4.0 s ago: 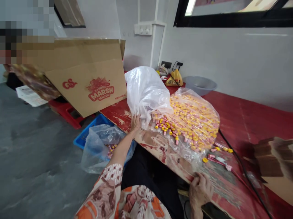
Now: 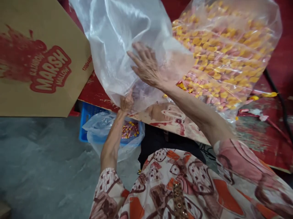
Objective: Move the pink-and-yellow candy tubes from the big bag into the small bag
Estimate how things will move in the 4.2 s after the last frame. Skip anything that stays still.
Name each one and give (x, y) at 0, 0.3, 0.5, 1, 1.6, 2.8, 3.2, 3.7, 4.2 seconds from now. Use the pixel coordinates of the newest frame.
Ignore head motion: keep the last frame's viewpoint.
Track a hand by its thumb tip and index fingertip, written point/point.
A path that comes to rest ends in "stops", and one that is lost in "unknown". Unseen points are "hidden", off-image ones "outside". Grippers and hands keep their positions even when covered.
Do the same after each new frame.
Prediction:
large translucent white plastic bag: (130, 52) (129, 50) (126, 48) (128, 39) stops
pink candy tube with yellow cap: hidden hidden hidden hidden (202, 110) (187, 117) (176, 117) (179, 117) hidden
left hand: (132, 91)/(133, 88) (134, 92)/(132, 86) (145, 98)/(143, 92) (151, 104)/(152, 93) (152, 102)/(151, 97) (184, 117)/(177, 113) (173, 115)/(172, 116) (179, 114)/(179, 110) (176, 115)/(178, 112)
right hand: (129, 62)/(130, 56) (131, 61)/(133, 63) (169, 66)/(166, 65) (200, 105)/(198, 99) (201, 111)/(199, 110) (194, 117)/(187, 121) (220, 123)/(210, 115) (220, 110)/(216, 107) (221, 120)/(215, 115)

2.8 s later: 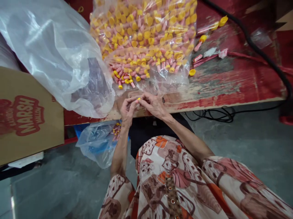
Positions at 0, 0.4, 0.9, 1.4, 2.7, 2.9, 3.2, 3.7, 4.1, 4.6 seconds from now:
pink candy tube with yellow cap: (138, 99) (140, 102) (139, 101) hidden hidden hidden hidden (119, 109) hidden hidden
pink candy tube with yellow cap: hidden hidden hidden hidden (143, 88) (141, 92) (143, 90) (135, 93) (139, 97) (139, 97)
left hand: (134, 100)/(134, 99) (137, 102)/(136, 103) (137, 99)/(137, 95) (134, 101)/(135, 97) (132, 100)/(136, 97) (99, 92)/(102, 89) (101, 79)/(98, 84) (123, 91)/(121, 91) (134, 95)/(132, 95) (137, 95)/(138, 94)
right hand: (137, 96)/(141, 102) (166, 89)/(159, 85) (173, 73)/(170, 73) (169, 84)/(164, 82) (143, 88)/(143, 87) (142, 93)/(142, 94) (143, 91)/(144, 91) (133, 92)/(135, 96) (140, 95)/(138, 93) (141, 73)/(140, 74)

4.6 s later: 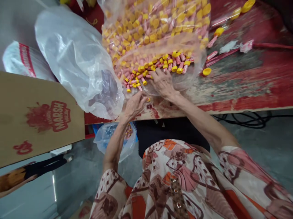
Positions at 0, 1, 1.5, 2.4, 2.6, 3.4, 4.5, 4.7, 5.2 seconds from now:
pink candy tube with yellow cap: (150, 76) (151, 96) (152, 95) (147, 103) hidden hidden (139, 112) (138, 113) (142, 110)
pink candy tube with yellow cap: hidden hidden hidden (165, 76) (168, 73) (147, 97) (137, 101) hidden hidden
left hand: (145, 97)/(145, 97) (126, 122)/(127, 121) (111, 101)/(107, 98) (144, 99)/(144, 100) (146, 101)/(147, 101) (119, 91)/(119, 92) (138, 103)/(136, 101) (137, 102)/(136, 101) (140, 102)/(140, 102)
right hand: (148, 76)/(148, 76) (153, 99)/(150, 97) (155, 98)/(152, 96) (167, 76)/(163, 75) (165, 75)/(165, 76) (145, 98)/(147, 98) (160, 93)/(155, 90) (167, 89)/(161, 88) (159, 76)/(157, 74)

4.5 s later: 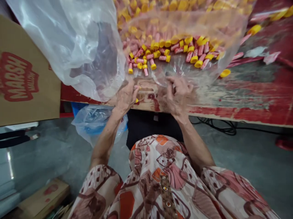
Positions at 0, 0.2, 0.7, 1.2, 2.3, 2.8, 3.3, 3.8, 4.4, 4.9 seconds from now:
pink candy tube with yellow cap: hidden hidden hidden (166, 69) (160, 84) (146, 88) (147, 86) (139, 93) (139, 93) (127, 88)
left hand: (138, 89)/(135, 87) (137, 89)/(136, 87) (142, 89)/(141, 89) (141, 87)/(140, 88) (141, 89)/(139, 89) (112, 114)/(109, 116) (107, 77)/(106, 77) unknown
right hand: (168, 84)/(162, 80) (177, 82)/(170, 78) (171, 63)/(168, 61) (166, 73)/(167, 72) (160, 87)/(159, 86) (147, 90)/(146, 89) (148, 88)/(148, 87) (139, 94)/(136, 92) (150, 61)/(151, 65) (149, 82)/(149, 82)

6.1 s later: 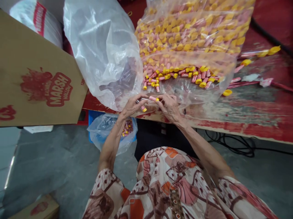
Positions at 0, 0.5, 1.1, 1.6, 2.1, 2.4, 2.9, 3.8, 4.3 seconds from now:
pink candy tube with yellow cap: (144, 109) (151, 112) (155, 109) (155, 103) hidden hidden hidden hidden hidden
pink candy tube with yellow cap: hidden hidden hidden (175, 80) (154, 99) (155, 99) (153, 100) (151, 102) (150, 103)
clear plastic tube: hidden hidden hidden hidden hidden hidden (134, 94) (141, 98) (145, 100)
left hand: (147, 100)/(147, 98) (155, 102)/(152, 102) (157, 101)/(156, 101) (157, 96)/(155, 97) (123, 121)/(121, 123) (131, 87)/(127, 85) (133, 92)/(136, 92) (154, 97)/(153, 97) (149, 96)/(148, 97)
right hand: (156, 99)/(155, 100) (163, 100)/(158, 99) (182, 85)/(176, 84) (174, 81)/(175, 82) (153, 101)/(154, 100) (155, 101)/(154, 99) (154, 101)/(151, 100) (167, 73)/(167, 69) (177, 79)/(173, 79)

